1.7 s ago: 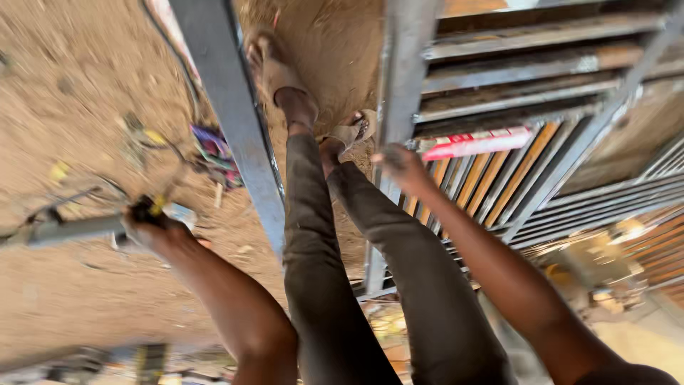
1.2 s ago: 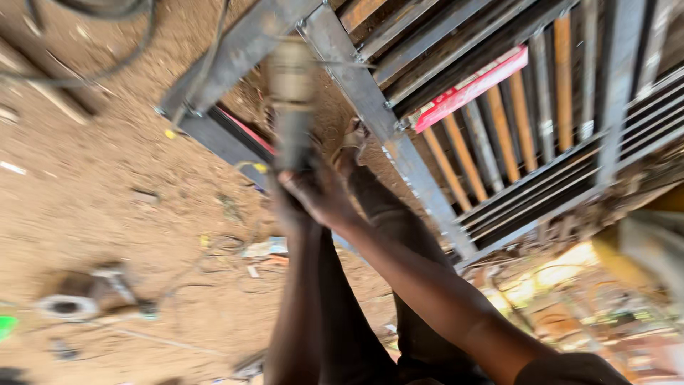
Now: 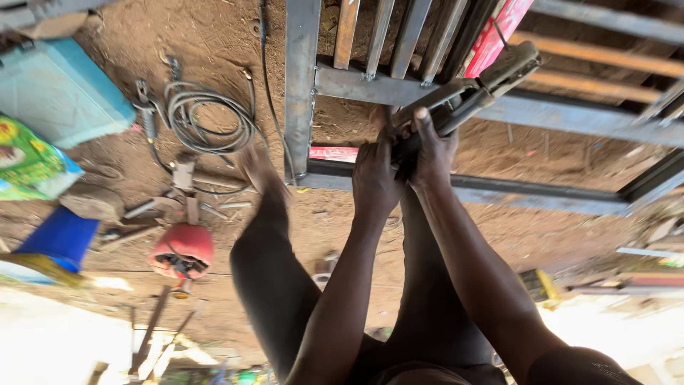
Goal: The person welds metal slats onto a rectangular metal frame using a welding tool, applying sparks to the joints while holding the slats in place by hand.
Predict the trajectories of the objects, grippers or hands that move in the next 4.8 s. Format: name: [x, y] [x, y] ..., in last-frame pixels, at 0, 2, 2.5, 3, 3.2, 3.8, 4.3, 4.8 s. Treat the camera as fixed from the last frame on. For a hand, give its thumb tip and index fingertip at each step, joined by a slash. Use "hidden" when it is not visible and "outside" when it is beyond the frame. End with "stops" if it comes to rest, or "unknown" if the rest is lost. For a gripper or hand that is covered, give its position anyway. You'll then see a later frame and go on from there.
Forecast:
welding electrode holder: [462, 104] [360, 165] [357, 167] [356, 165] [363, 161] [367, 157] [374, 158] [343, 146]
right hand: [418, 110]/[425, 106] [340, 186]/[367, 170] [339, 188]/[366, 171] [338, 187]/[366, 174] [344, 181]/[372, 167] [347, 178]/[375, 168] [347, 175]/[377, 164] [333, 168]/[357, 157]

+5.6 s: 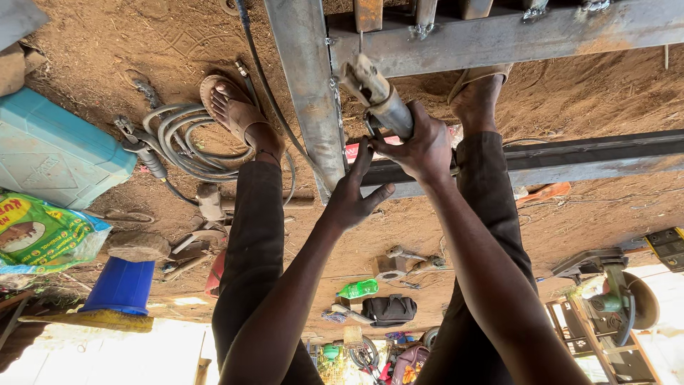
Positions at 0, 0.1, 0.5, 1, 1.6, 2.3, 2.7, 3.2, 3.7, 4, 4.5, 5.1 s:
welding electrode holder: [386, 105] [385, 104] [381, 104] [381, 103] [381, 104] [382, 101] [385, 104] [385, 108] [384, 112] [391, 103] [505, 81] hidden
left hand: [394, 188]/[360, 137] [394, 189]/[360, 138] [392, 189]/[359, 140] [391, 190]/[359, 141] [391, 189]/[360, 141] [390, 189]/[362, 139] [391, 190]/[363, 139] [389, 190]/[362, 140] [388, 188]/[361, 139] [386, 185]/[364, 142] [458, 160]/[437, 118] outside
right hand: [370, 140]/[402, 118] [370, 139]/[401, 116] [367, 142]/[399, 114] [366, 141]/[400, 118] [368, 142]/[399, 116] [369, 141]/[401, 112] [368, 142]/[401, 116] [366, 139]/[399, 114] [367, 146]/[399, 114] [371, 145]/[406, 103] [439, 142]/[467, 96] unknown

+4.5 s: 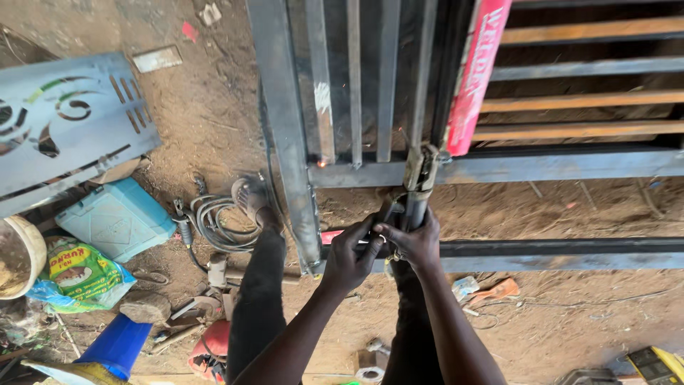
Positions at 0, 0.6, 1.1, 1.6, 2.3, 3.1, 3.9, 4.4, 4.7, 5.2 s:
welding electrode holder: [417, 195] outside [417, 99] [425, 73] [419, 62] [423, 6] [424, 8] outside outside outside
left hand: [383, 237]/[375, 212] [308, 63]/[298, 54] outside outside outside outside outside outside outside outside
right hand: [377, 226]/[400, 201] [403, 63]/[450, 32] [369, 128]/[406, 108] [371, 106]/[410, 85] [364, 97]/[407, 76] [366, 38]/[410, 16] [369, 38]/[414, 16] outside outside outside

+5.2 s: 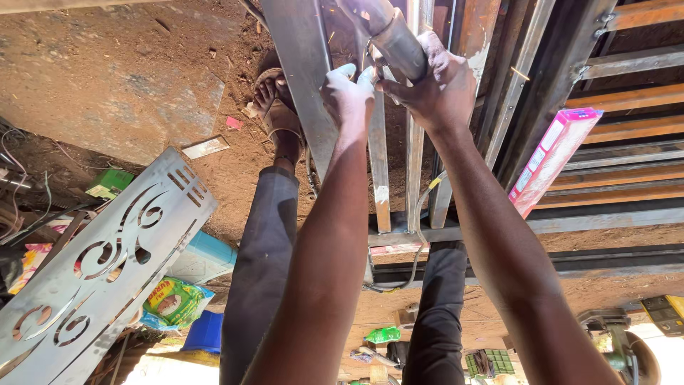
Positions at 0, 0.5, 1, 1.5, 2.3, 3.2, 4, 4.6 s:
welding electrode holder: [393, 37] [392, 36] [392, 35] [385, 38] [387, 41] [389, 38] [382, 31] [379, 27]
left hand: [372, 67]/[360, 70] [370, 69]/[355, 80] [369, 72]/[358, 76] [366, 78]/[361, 77] [368, 77]/[361, 77] [368, 74]/[358, 67] [359, 76]/[357, 70] [366, 61]/[362, 59]
right hand: [376, 85]/[414, 50] [377, 85]/[418, 54] [375, 79]/[407, 51] [378, 79]/[406, 49] [381, 84]/[409, 52] [375, 74]/[407, 43] [376, 71]/[402, 27] [366, 79]/[403, 45]

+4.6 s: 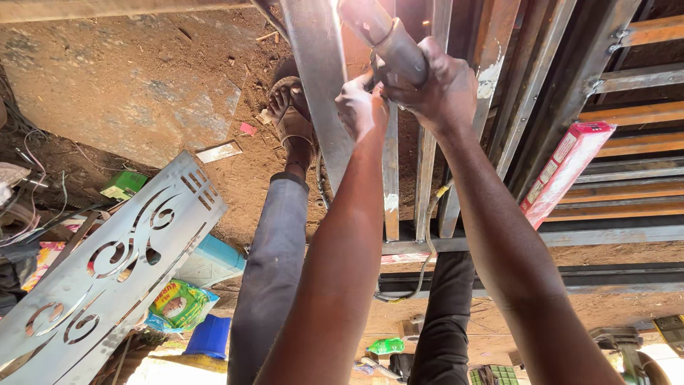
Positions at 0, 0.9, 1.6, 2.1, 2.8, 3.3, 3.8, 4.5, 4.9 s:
left hand: [381, 74]/[377, 73] [371, 81]/[377, 83] [380, 89]/[367, 79] [378, 90]/[368, 80] [384, 72]/[377, 77] [376, 85]/[369, 76] [380, 77]/[373, 76] stops
right hand: [381, 92]/[418, 60] [384, 94]/[417, 40] [385, 86]/[417, 51] [386, 88]/[417, 46] [380, 80]/[409, 56] [383, 83]/[414, 51] [381, 84]/[411, 56] [384, 81]/[412, 52] [377, 82]/[411, 61]

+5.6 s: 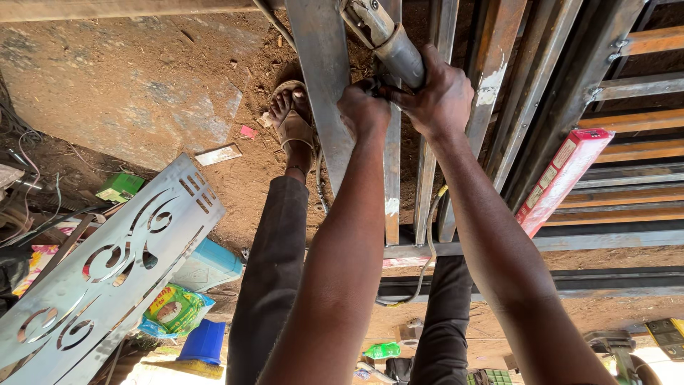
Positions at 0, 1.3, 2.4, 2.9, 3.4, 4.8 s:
left hand: [378, 98]/[372, 88] [378, 98]/[370, 90] [385, 81]/[378, 78] stops
right hand: [385, 88]/[417, 58] [383, 90]/[415, 59] [379, 85]/[413, 62] [381, 86]/[407, 71] [380, 85]/[413, 57] [378, 83]/[414, 60]

